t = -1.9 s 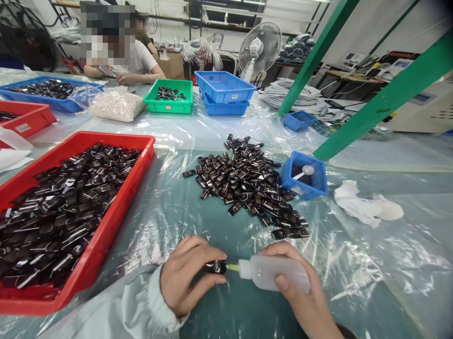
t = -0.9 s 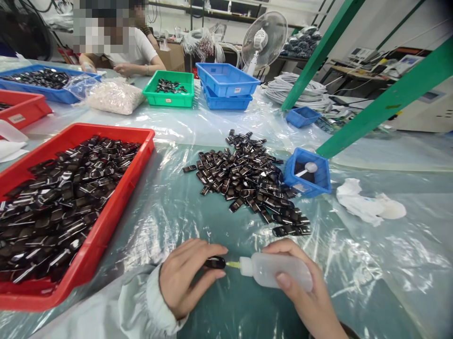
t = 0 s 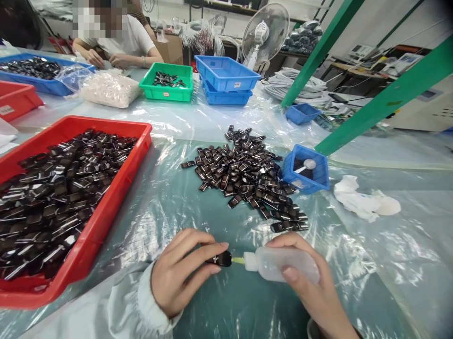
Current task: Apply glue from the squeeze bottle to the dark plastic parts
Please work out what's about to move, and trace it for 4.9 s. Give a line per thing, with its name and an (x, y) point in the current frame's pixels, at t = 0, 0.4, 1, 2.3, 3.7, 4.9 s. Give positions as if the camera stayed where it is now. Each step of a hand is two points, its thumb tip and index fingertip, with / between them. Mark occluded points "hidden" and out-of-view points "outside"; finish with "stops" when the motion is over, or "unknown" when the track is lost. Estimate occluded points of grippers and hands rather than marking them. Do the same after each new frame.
translucent glue squeeze bottle: (282, 265) (280, 264) (277, 261) (244, 216) stops
glossy dark plastic part: (219, 259) (220, 260) (217, 258) (192, 222) (200, 252) hidden
left hand: (214, 262)/(228, 245) (215, 264)/(227, 246) (216, 264)/(226, 245) (189, 225)/(198, 213) (190, 257)/(208, 240) unknown
right hand: (282, 264)/(270, 252) (284, 265)/(269, 250) (280, 262)/(266, 248) (208, 230)/(204, 236) (207, 250)/(205, 245) (242, 229)/(242, 212)

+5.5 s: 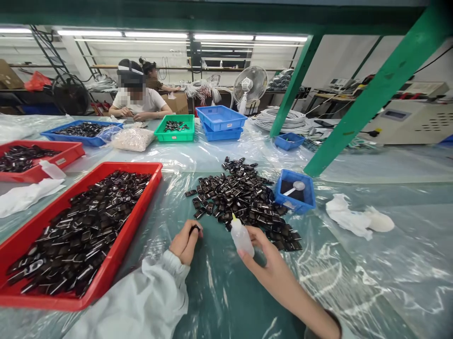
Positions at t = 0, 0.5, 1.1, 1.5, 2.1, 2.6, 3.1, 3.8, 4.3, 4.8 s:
translucent glue squeeze bottle: (241, 238) (249, 236) (254, 247) (252, 253) (251, 254) (252, 258) (251, 259) (250, 259) (250, 255) (249, 254)
glossy dark plastic part: (195, 229) (194, 251) (199, 246) (200, 252) (201, 255) (206, 267) (207, 271) (207, 273) (210, 266) (211, 268)
left hand: (197, 225)/(202, 229) (204, 242)/(203, 253) (206, 249)/(209, 238) (208, 256)/(209, 245) (210, 259)/(212, 249) (218, 275)/(218, 259) (219, 277)/(219, 263) (219, 278)/(218, 265) (211, 271)/(221, 260) (212, 274)/(221, 253)
right hand: (240, 247)/(237, 232) (251, 241)/(244, 227) (255, 248)/(249, 239) (251, 254)/(246, 248) (250, 254)/(248, 250) (255, 256)/(249, 257) (257, 259)/(248, 259) (256, 260)/(249, 261) (255, 261)/(249, 254) (258, 260)/(248, 251)

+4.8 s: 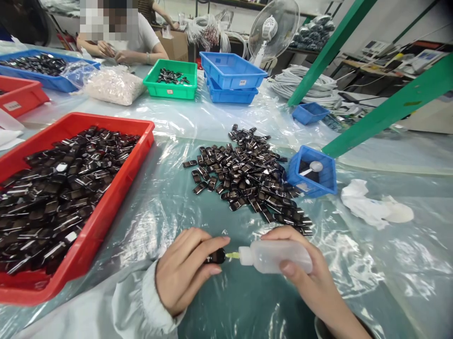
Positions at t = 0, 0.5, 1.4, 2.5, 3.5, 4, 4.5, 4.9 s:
translucent glue squeeze bottle: (277, 256) (277, 258) (272, 223) (264, 223) (264, 223) (264, 223) (264, 223) (250, 211)
glossy dark plastic part: (215, 257) (217, 260) (200, 236) (207, 255) (212, 278) (206, 278) hidden hidden
left hand: (217, 266)/(228, 240) (217, 269)/(230, 244) (199, 244)/(207, 231) (208, 263)/(217, 246) (209, 285)/(221, 261) (201, 286)/(214, 263) (122, 198)/(120, 169) (210, 188)/(208, 179)
right hand: (281, 258)/(263, 241) (281, 258)/(264, 246) (270, 229)/(268, 212) (229, 262)/(231, 263) (225, 287)/(219, 287) (213, 277)/(194, 266) (271, 235)/(288, 211) (246, 209)/(246, 198)

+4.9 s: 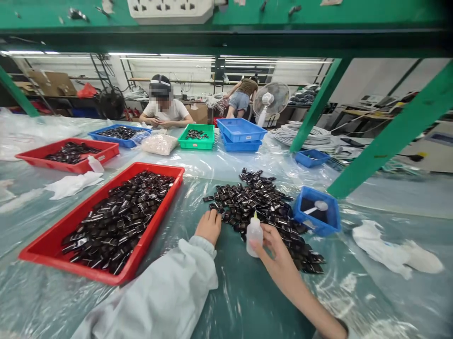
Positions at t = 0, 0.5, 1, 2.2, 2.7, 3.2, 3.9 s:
translucent glue squeeze bottle: (255, 237) (265, 241) (270, 247) (264, 264) stops
glossy dark plastic part: hidden (211, 240) (208, 255) (221, 260) stops
left hand: (224, 221)/(223, 212) (212, 238)/(217, 240) (216, 249)/(211, 259) (225, 264)/(231, 254) (226, 267)/(231, 256) stops
right hand: (252, 236)/(253, 228) (266, 238)/(257, 231) (267, 245)/(267, 237) (261, 263)/(254, 259) (263, 260)/(254, 258) (263, 261)/(254, 256) (262, 266)/(256, 255)

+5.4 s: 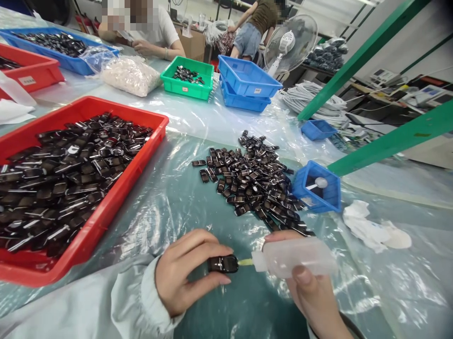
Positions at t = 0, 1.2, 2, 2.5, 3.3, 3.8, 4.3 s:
translucent glue squeeze bottle: (294, 257) (288, 252) (266, 224) (262, 222) stops
glossy dark plastic part: (223, 264) (221, 261) (202, 228) (200, 224) (206, 236) (213, 250) hidden
left hand: (230, 274)/(233, 252) (224, 268)/(229, 249) (201, 230)/(211, 221) (199, 227)/(209, 218) (204, 239)/(215, 226) (209, 254)/(226, 241) (164, 199)/(165, 174)
right hand: (298, 263)/(269, 241) (290, 260)/(275, 226) (269, 227)/(272, 212) (258, 245)/(259, 242) (228, 233)/(225, 238) (226, 248)/(224, 241) (280, 237)/(297, 224)

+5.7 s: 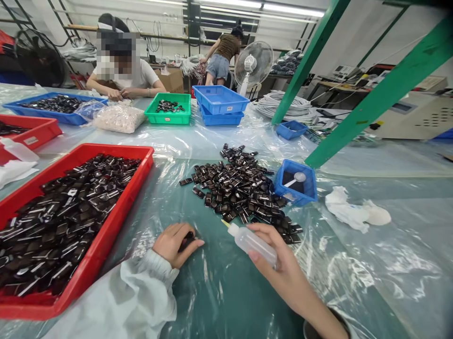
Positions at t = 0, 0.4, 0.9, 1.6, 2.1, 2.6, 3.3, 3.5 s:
translucent glue squeeze bottle: (253, 245) (254, 257) (250, 262) (249, 263) (250, 264) (250, 264) (253, 260) (254, 261)
glossy dark plastic part: (187, 241) (193, 244) (199, 258) (198, 264) (199, 266) (202, 264) stops
left hand: (197, 234)/(193, 240) (199, 247)/(205, 236) (208, 266)/(213, 250) (211, 273)/(214, 256) (212, 274)/(214, 257) (209, 270)/(213, 261) (200, 265)/(212, 247) (201, 266)/(213, 248)
right hand: (251, 246)/(246, 229) (252, 254)/(242, 245) (248, 261)/(238, 251) (246, 264)/(238, 253) (246, 266)/(238, 254) (247, 270)/(239, 253) (253, 262)/(243, 251) (252, 263)/(243, 252)

